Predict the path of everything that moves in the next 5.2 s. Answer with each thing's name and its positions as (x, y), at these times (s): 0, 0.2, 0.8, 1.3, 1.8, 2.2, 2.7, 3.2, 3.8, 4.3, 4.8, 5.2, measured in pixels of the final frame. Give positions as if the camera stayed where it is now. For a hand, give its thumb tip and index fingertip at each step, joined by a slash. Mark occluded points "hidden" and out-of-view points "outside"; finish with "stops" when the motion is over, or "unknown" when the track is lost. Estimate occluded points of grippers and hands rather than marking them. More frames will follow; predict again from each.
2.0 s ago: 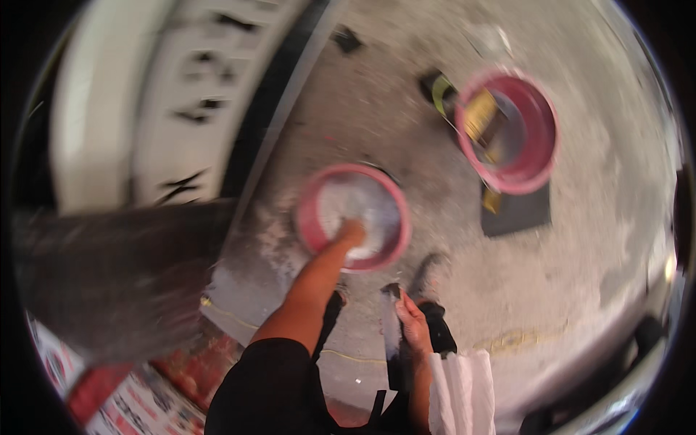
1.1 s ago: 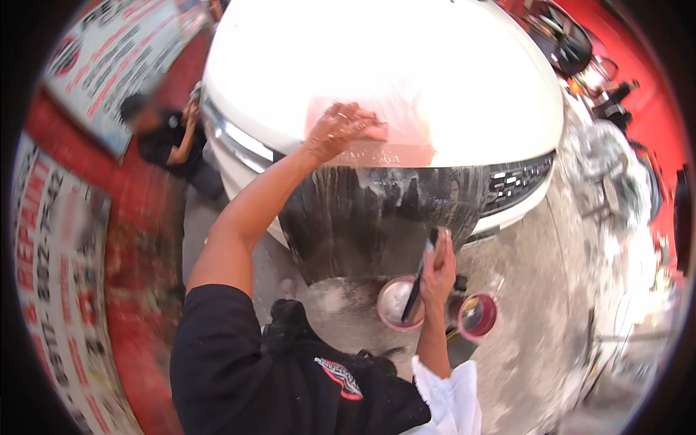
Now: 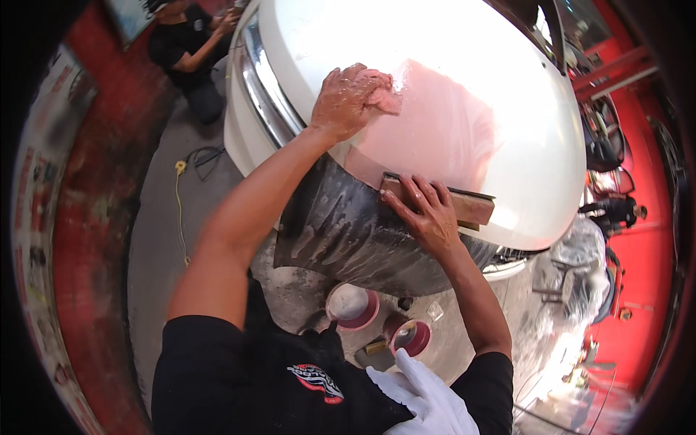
pink cloth: (381, 94) (371, 95) (371, 83) (380, 87) (371, 86) (370, 87) (368, 82) (376, 84) stops
long wooden sanding block with sandpaper: (439, 200) (430, 203) (444, 206) (408, 179) (442, 201) (441, 204) (445, 221) (397, 184) (424, 214) (430, 190) (426, 186) (418, 171)
left hand: (373, 101)/(387, 86) (367, 97)/(379, 83) (370, 87)/(380, 68) (371, 89)/(383, 70) (369, 89)/(380, 71) (367, 87)/(378, 69) (367, 87)/(377, 67) (371, 85)/(382, 66) (367, 84)/(376, 64) (370, 85)/(383, 68) (359, 84)/(373, 65) (364, 83)/(376, 63)
right hand: (408, 214)/(387, 195) (416, 218)/(394, 197) (423, 212)/(400, 190) (395, 196)/(370, 169) (430, 209)/(413, 186) (425, 216)/(415, 192) (423, 222)/(403, 196) (384, 195)/(357, 168) (402, 214)/(381, 185) (406, 210)/(382, 191) (413, 204)/(389, 182) (404, 193)/(381, 163)

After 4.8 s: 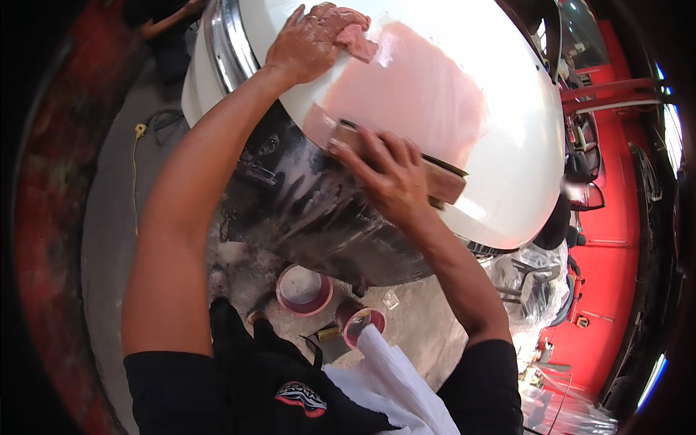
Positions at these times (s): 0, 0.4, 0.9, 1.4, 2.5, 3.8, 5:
pink cloth: (353, 35) (356, 34) (352, 30) (351, 28) (389, 26) (423, 45) (423, 45)
long wooden sanding block with sandpaper: (398, 163) (391, 144) (398, 164) (434, 212) (353, 162) (312, 143) (372, 151)
left hand: (338, 38)/(359, 20) (345, 38)/(363, 18) (345, 39)/(360, 18) (344, 38)/(359, 17) (364, 46)/(398, 35) (315, 170)/(351, 170) (387, 164)/(421, 155)
right hand: (380, 183)/(355, 152) (371, 168)/(348, 128) (378, 183)/(362, 149) (405, 207)/(391, 179) (392, 159)/(418, 186) (489, 189)/(500, 193) (491, 196)/(500, 201)

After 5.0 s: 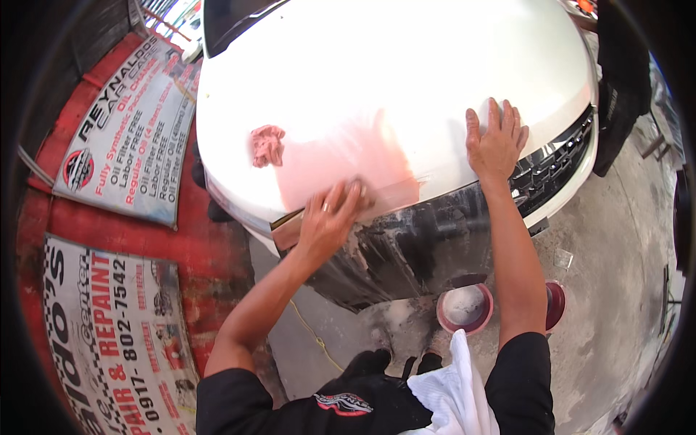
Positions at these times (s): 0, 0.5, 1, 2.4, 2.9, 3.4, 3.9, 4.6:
long wooden sanding block with sandpaper: (321, 215) (308, 117) (331, 196) (315, 144) (352, 184) (303, 132) (339, 177) (322, 157)
left hand: (349, 205)/(354, 178) (331, 107)/(317, 86) (352, 176)/(348, 150) (341, 123)/(329, 105) (374, 153)/(368, 133) (325, 98)/(313, 85) (361, 156)/(353, 133) (340, 139)/(331, 111)
right hand: (465, 116)/(489, 101) (462, 118)/(485, 103) (456, 75)/(470, 55) (451, 63)/(463, 43) unknown

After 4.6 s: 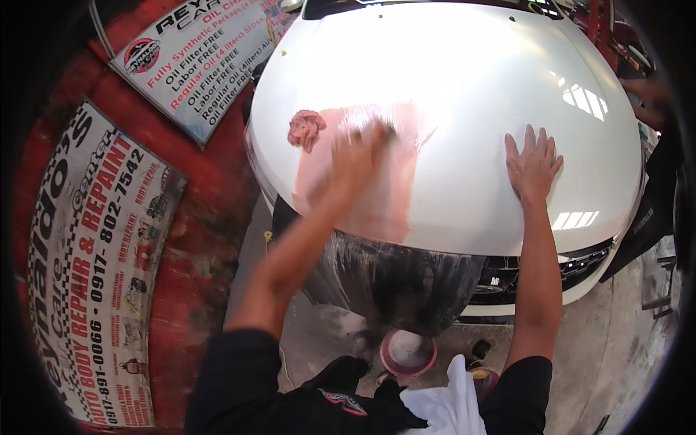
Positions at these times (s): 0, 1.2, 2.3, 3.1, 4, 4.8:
long wooden sanding block with sandpaper: (352, 163) (352, 199) (357, 169) (367, 196) (360, 140) (351, 140)
left hand: (376, 155)/(380, 128) (378, 183)/(383, 165) (390, 152)/(393, 132) (399, 181)/(405, 157) (388, 130)/(393, 108) (376, 133)/(378, 115)

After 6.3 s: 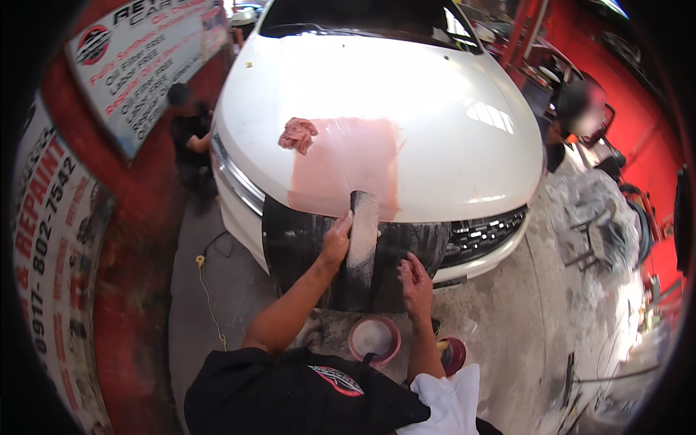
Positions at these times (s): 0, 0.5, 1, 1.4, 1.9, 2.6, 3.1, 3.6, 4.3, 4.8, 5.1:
pink cloth: (297, 135) (297, 135) (297, 135) (297, 135) (297, 135) (302, 134) (347, 184) (365, 341) (348, 347) (394, 320) (346, 177)
long wooden sanding block with sandpaper: (362, 239) (356, 265) (388, 304) (364, 273) (336, 273) (384, 341) (411, 385) (363, 388) (360, 380) (410, 370) (385, 339)
left hand: (345, 212)/(368, 213) (346, 226)/(357, 223) (371, 309)/(389, 279) (347, 243)/(376, 251) (321, 210)/(346, 216) (319, 140)/(311, 116) (350, 188)/(354, 182) (373, 342)/(369, 340) (357, 349)/(355, 345) (390, 309)/(398, 310) (361, 172)/(354, 153)
right hand: (404, 265)/(409, 254) (345, 310)/(366, 290) (369, 319)/(414, 290) (343, 326)/(372, 306) (320, 325)/(335, 302) (380, 329)/(411, 314) (420, 373)/(429, 366) (376, 379)/(365, 379) (368, 373)/(364, 370) (426, 357)/(426, 350) (393, 322)/(403, 312)

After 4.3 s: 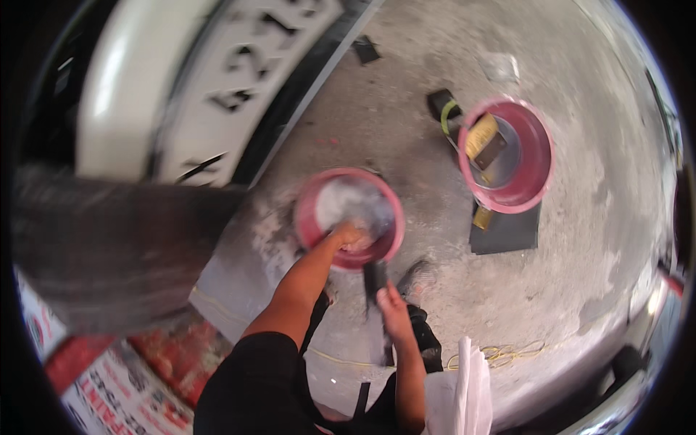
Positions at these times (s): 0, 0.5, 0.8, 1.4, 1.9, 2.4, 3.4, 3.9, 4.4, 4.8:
pink cloth: (357, 235) (90, 373) hidden hidden hidden hidden hidden hidden hidden hidden
long wooden sanding block with sandpaper: (377, 310) (390, 349) (149, 397) hidden hidden hidden hidden hidden hidden hidden
left hand: (365, 232)/(363, 224) (79, 338)/(88, 319) unknown
right hand: (380, 293)/(380, 280) (398, 320)/(405, 256) (99, 371)/(96, 312) unknown

